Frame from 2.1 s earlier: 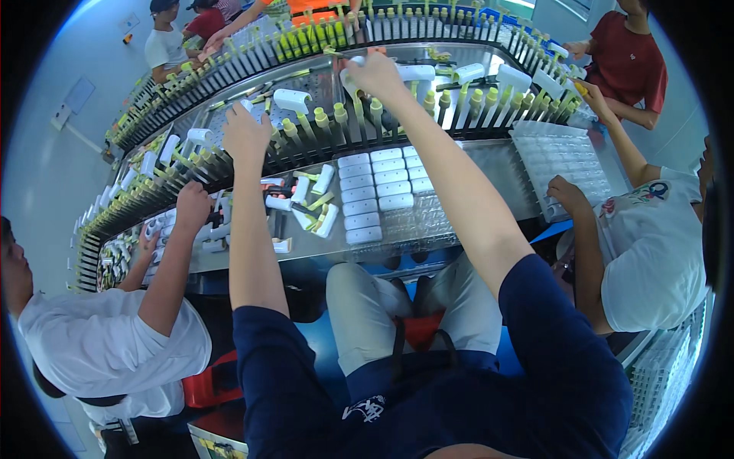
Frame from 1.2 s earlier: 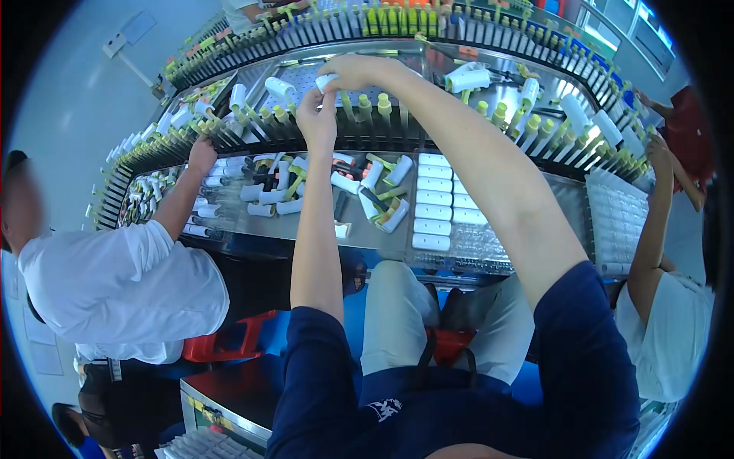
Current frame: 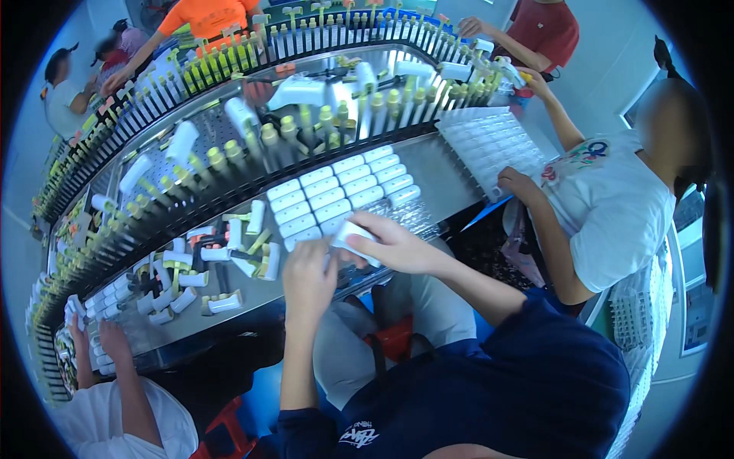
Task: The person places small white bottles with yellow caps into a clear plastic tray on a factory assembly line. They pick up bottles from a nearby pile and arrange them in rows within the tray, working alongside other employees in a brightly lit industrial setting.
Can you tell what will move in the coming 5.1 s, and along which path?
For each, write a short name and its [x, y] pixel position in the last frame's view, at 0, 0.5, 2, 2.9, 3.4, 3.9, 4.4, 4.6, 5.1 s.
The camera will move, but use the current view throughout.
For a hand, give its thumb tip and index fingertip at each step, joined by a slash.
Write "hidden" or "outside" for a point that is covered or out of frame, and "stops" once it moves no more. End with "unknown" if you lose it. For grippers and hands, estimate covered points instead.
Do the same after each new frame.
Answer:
white plastic shell: [354, 239] [447, 200] hidden hidden hidden hidden hidden hidden hidden
white plastic shell: [317, 262] [317, 259] [362, 81] [289, 95] [227, 115] hidden hidden hidden hidden
white plastic shell: [303, 238] [303, 238] [303, 238] [303, 238] [303, 238] [313, 245] [318, 235] [323, 223] [316, 214]
white plastic shell: [367, 196] [367, 196] hidden hidden hidden hidden [377, 185] [374, 183] [439, 63]
left hand: [332, 256]/[326, 242] [336, 278]/[331, 255] [378, 81]/[361, 83] [304, 103]/[286, 90] [246, 136]/[235, 119] [320, 253]/[315, 242] [325, 243]/[315, 229] [334, 222]/[322, 211] [321, 203]/[323, 207]
right hand: [346, 241]/[341, 243] [444, 198]/[437, 199] [361, 207]/[359, 191] [360, 212]/[357, 192] [356, 210]/[353, 194] [355, 208]/[354, 193] [371, 184]/[370, 177] [368, 178]/[365, 179] [424, 58]/[432, 72]

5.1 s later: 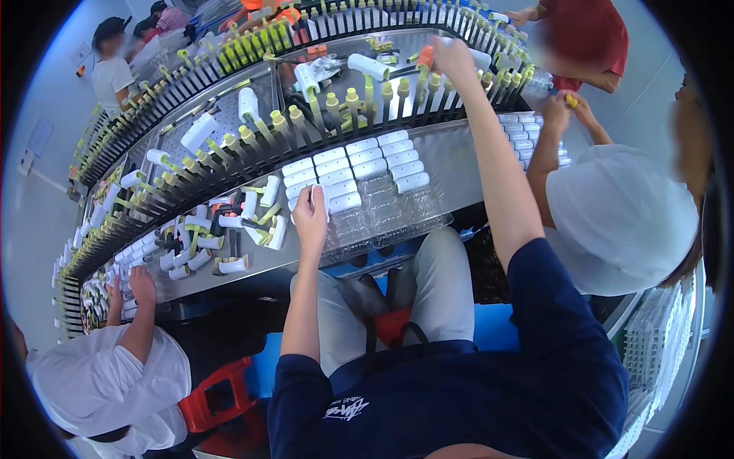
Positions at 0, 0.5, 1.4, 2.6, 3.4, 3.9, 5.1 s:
white plastic shell: [314, 197] [310, 203] [332, 73] [214, 110] hidden hidden hidden
white plastic shell: [445, 42] [340, 67] hidden hidden hidden hidden hidden
white plastic shell: [413, 181] [413, 181] [394, 180] [405, 51] [266, 94] hidden hidden
white plastic shell: [344, 203] [344, 203] [344, 203] [344, 203] [340, 202] [342, 140] [189, 131]
white plastic shell: [408, 170] [408, 170] [408, 170] [408, 170] [402, 174] [399, 176] [365, 56]
left hand: [317, 187]/[322, 191] [309, 193]/[313, 196] [341, 63]/[329, 75] [235, 117]/[216, 108] [344, 208]/[344, 196] [336, 133]/[337, 131] [219, 137]/[204, 128]
right hand: [425, 38]/[438, 52] [324, 84]/[342, 64] [390, 196]/[398, 169] [395, 39]/[400, 57] [281, 129]/[276, 102] [402, 176]/[399, 163] [372, 63]/[381, 58]

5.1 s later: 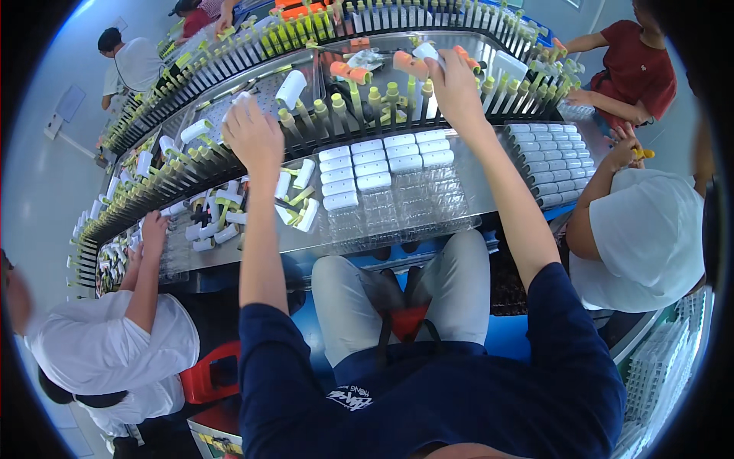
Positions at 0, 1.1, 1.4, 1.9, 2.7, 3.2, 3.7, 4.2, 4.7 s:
white plastic shell: [427, 53] [247, 108] [247, 108] hidden hidden hidden hidden hidden hidden
white plastic shell: [341, 201] [332, 186] [351, 181] [351, 61] hidden hidden hidden hidden hidden
white plastic shell: [374, 181] [373, 181] [373, 181] [363, 181] [290, 66] [241, 95] hidden hidden hidden
white plastic shell: [338, 187] [338, 187] [338, 187] [338, 187] [338, 182] [345, 150] [357, 101] [350, 57] [273, 75]
white plastic shell: [438, 158] [438, 158] [438, 158] [438, 158] [438, 158] [438, 158] [413, 155] [430, 158] [433, 156]
left hand: [268, 111]/[255, 100] [349, 202]/[348, 190] [349, 189]/[345, 176] [346, 75]/[348, 55] [346, 186]/[344, 174] [355, 192]/[352, 171] [362, 113]/[357, 87] [350, 60]/[339, 55] [274, 72]/[260, 81]
right hand: [428, 60]/[436, 56] [287, 139]/[281, 112] [378, 193]/[373, 181] [367, 185]/[362, 176] [285, 88]/[288, 85] [242, 122]/[238, 94] [405, 156]/[403, 140] [428, 163]/[423, 152] [430, 161]/[423, 148]

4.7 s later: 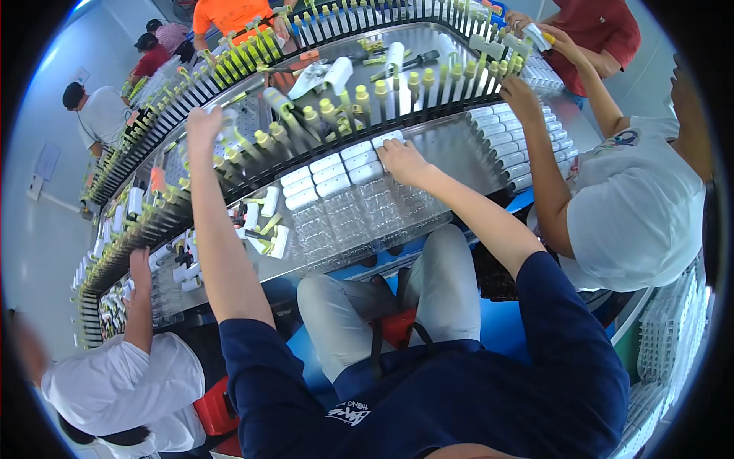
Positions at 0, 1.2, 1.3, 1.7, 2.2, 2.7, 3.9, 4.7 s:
white plastic shell: [392, 161] [364, 43] [329, 57] [287, 93] hidden hidden hidden hidden
white plastic shell: [302, 199] [313, 192] [304, 196] [301, 185] [292, 73] [249, 113] hidden hidden
white plastic shell: [366, 173] [366, 173] [366, 173] [363, 170] [361, 166] [360, 167] [300, 78] hidden
left hand: [221, 108]/[211, 119] [317, 201]/[314, 192] [311, 204]/[307, 195] [306, 198]/[300, 191] [288, 81]/[281, 68] [262, 119]/[247, 104] [325, 187]/[320, 178] [335, 191]/[328, 179]
right hand: [392, 165]/[383, 154] [353, 47]/[364, 43] [323, 69]/[334, 65] [309, 137]/[299, 120] [357, 179]/[352, 170] [358, 177]/[351, 163] [309, 90]/[306, 78] [357, 174]/[357, 161]

